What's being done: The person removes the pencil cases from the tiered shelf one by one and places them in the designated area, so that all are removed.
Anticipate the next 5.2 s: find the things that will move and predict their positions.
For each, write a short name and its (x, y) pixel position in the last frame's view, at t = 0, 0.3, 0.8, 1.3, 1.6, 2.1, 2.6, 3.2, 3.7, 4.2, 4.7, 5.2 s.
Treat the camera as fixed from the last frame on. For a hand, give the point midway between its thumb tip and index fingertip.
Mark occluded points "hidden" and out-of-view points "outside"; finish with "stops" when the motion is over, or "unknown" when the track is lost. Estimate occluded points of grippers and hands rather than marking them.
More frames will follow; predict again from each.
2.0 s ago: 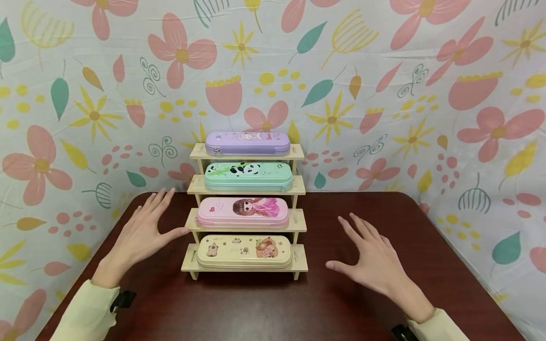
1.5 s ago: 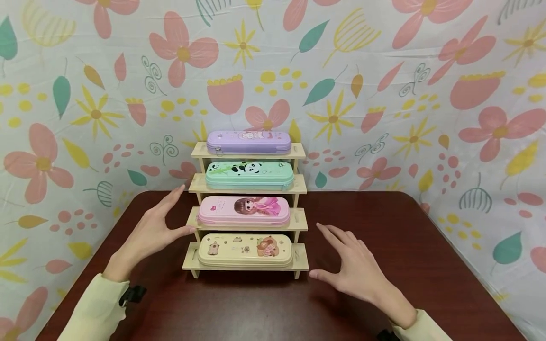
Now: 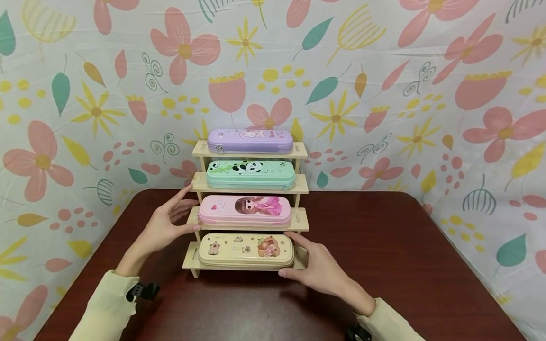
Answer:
cream pencil case with cartoon animals: (247, 250) (247, 250) (248, 250) (249, 251) (249, 251) (253, 254) (264, 259) (286, 257) (321, 239) (353, 214) (367, 209) (362, 209)
right hand: (289, 252) (289, 250) (288, 251) (290, 251) (287, 251) (292, 253) (303, 257) (327, 255) (365, 236) (397, 216) (407, 209) (397, 206)

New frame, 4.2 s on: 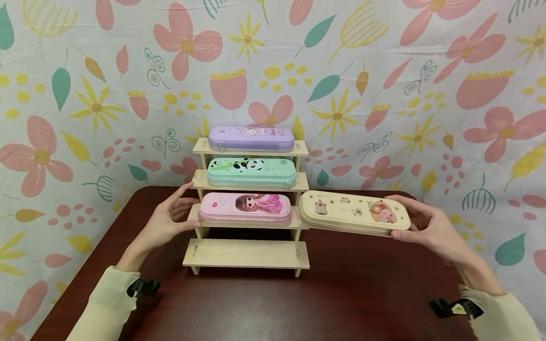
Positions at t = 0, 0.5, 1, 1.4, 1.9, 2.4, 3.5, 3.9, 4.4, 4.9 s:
cream pencil case with cartoon animals: (354, 212) (368, 207) (362, 207) (360, 208) (357, 208) stops
right hand: (398, 215) (408, 208) (397, 205) (394, 205) (391, 205) (387, 207) stops

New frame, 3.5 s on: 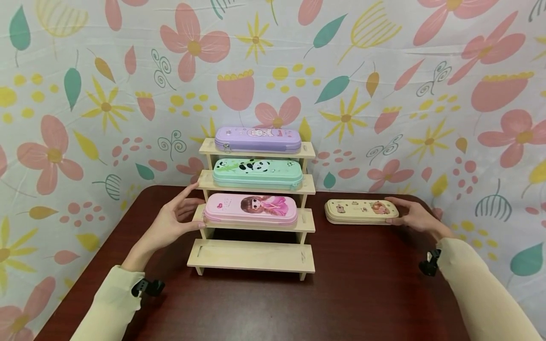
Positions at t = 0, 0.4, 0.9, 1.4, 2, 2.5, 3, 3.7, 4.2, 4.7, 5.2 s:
right hand: (395, 210) (394, 209) (394, 209) (395, 209) (395, 210) (367, 220) (336, 221) (304, 215) (295, 212) stops

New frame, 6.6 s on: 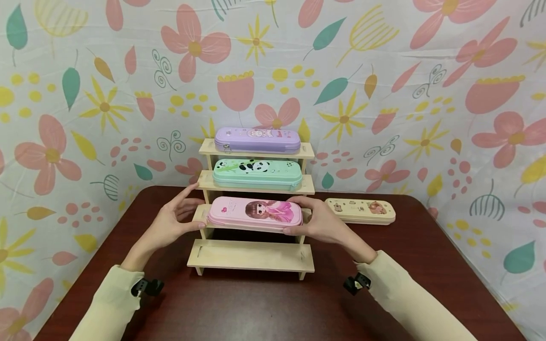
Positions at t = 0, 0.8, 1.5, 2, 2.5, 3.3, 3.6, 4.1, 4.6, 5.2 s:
pink pencil case with girl picture: (255, 214) (266, 218) (300, 220) (333, 226) (364, 226) (371, 234) (370, 234) (368, 232) stops
right hand: (293, 217) (303, 220) (339, 220) (375, 225) (404, 227) (406, 233) (406, 233) (404, 233) stops

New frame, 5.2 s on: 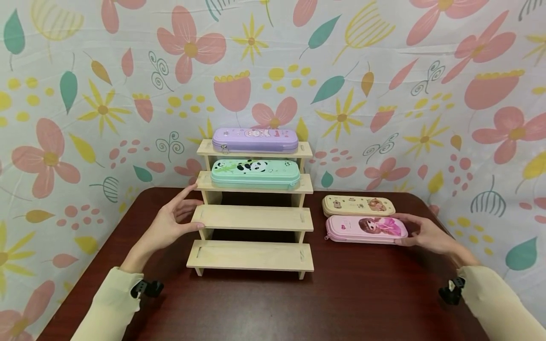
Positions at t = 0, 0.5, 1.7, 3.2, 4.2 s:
right hand: (402, 228) (402, 227) (385, 218) (311, 173) (299, 175)

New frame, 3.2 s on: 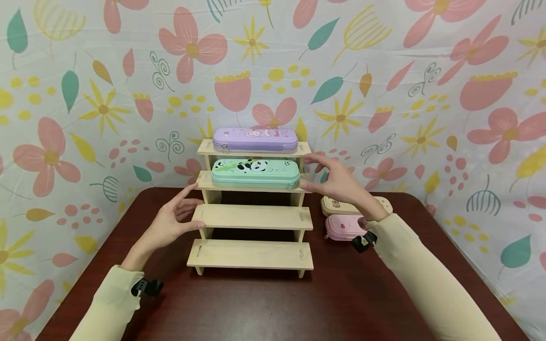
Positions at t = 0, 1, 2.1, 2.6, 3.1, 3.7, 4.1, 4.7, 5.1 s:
mint green panda pencil case: (255, 172) (255, 173) (258, 176) (259, 176) (261, 177) (271, 181) (280, 186) (298, 194) (313, 200)
right hand: (310, 172) (298, 175) (298, 173) (298, 174) (299, 176) (309, 181) (318, 184) (337, 193) (353, 199)

